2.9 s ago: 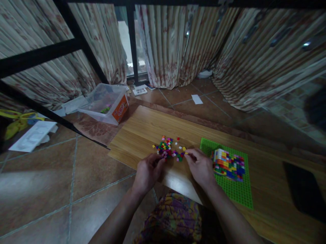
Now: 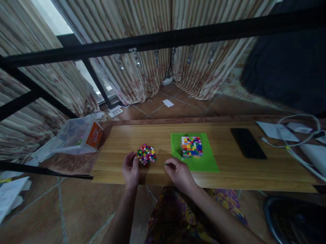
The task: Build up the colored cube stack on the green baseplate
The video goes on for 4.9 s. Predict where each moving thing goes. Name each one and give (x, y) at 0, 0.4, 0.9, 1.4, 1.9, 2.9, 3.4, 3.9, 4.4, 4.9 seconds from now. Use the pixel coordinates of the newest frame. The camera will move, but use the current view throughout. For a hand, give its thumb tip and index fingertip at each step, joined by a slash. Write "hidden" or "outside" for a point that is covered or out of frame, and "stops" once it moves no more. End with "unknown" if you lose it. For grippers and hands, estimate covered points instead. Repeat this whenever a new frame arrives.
small pale cube: (166, 166) (196, 154) (198, 150) (194, 147) (192, 147) hidden hidden hidden hidden hidden
right hand: (167, 166)/(165, 166) (198, 159)/(194, 154) (201, 155)/(196, 149) (197, 150)/(194, 148) (194, 150)/(190, 148) (195, 145)/(199, 139) (194, 146)/(198, 139) (194, 146)/(197, 139) (200, 146)/(197, 141) (164, 159)/(159, 158)

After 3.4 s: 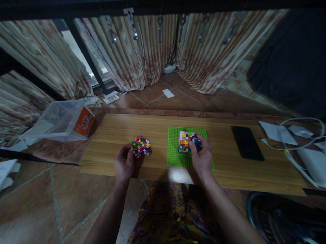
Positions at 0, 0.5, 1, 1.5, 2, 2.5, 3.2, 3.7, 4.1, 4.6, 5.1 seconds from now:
small yellow cube: hidden hidden hidden hidden hidden (156, 155) (197, 147) (193, 141) (193, 141) hidden hidden
right hand: (192, 142)/(196, 135) (192, 143)/(196, 136) (198, 143)/(196, 138) (158, 154)/(153, 152) (149, 147)/(144, 147) (159, 157)/(153, 154) (199, 149)/(195, 145) (196, 147)/(190, 142) (197, 146)/(191, 143) (197, 143)/(199, 136) (194, 142)/(199, 135)

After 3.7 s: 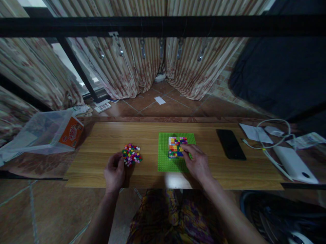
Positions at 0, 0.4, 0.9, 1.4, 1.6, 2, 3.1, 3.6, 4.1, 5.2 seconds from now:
small dark cube: hidden hidden hidden hidden hidden hidden (141, 161) (183, 157) (184, 149) (184, 147)
right hand: (184, 151)/(178, 147) (185, 151)/(179, 148) (185, 148)/(187, 141) (182, 147)/(187, 140) (182, 148)/(187, 140) (191, 149)/(191, 144) (143, 163)/(140, 164) (186, 159)/(182, 155) (184, 151)/(183, 150) (185, 147)/(186, 144)

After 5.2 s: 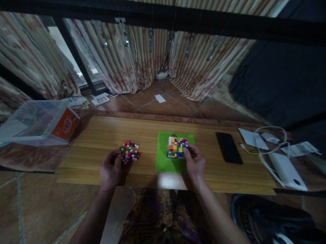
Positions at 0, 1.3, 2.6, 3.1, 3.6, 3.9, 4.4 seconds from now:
small red cube: hidden (137, 157) (189, 152) (185, 151) (187, 149) stops
right hand: (185, 148)/(186, 145) (140, 157)/(138, 155) (191, 153)/(190, 151) (186, 151)/(185, 152) (189, 150)/(189, 148) (189, 149)/(188, 147) (187, 149)/(186, 148)

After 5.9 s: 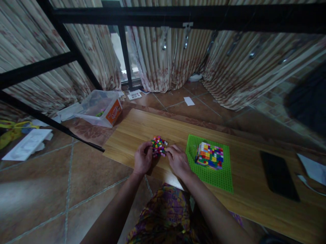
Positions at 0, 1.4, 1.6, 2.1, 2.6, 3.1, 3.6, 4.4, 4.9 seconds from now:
small purple cube: (166, 150) (227, 165) (223, 161) (222, 162) (222, 162) hidden hidden hidden hidden
small pink cube: hidden hidden hidden hidden hidden hidden hidden (164, 155) (177, 160)
right hand: (168, 152)/(164, 154) (229, 167)/(226, 164) (226, 163)/(223, 160) (224, 163)/(225, 160) (224, 162)/(225, 161) (231, 167)/(233, 166) (173, 163)/(170, 162) (165, 155)/(163, 157) (180, 162)/(175, 163)

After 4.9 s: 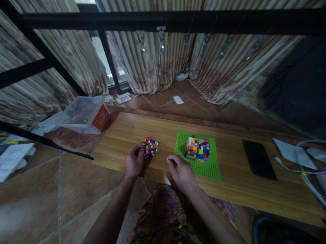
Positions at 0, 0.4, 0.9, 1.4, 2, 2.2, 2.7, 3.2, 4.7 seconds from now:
small pink cube: (168, 159) (189, 149) (190, 150) (191, 150) hidden hidden hidden hidden hidden
left hand: (142, 149)/(143, 147) (142, 149)/(143, 146) (142, 149)/(143, 147) (142, 149)/(143, 147) (142, 149)/(143, 146) (142, 150)/(142, 145) (148, 145)/(144, 137) (154, 144)/(157, 144) (187, 152)/(191, 151)
right hand: (170, 160)/(166, 162) (191, 151)/(189, 150) (193, 150)/(191, 150) (193, 151)/(190, 150) (212, 162)/(208, 158) (225, 169)/(221, 164) stops

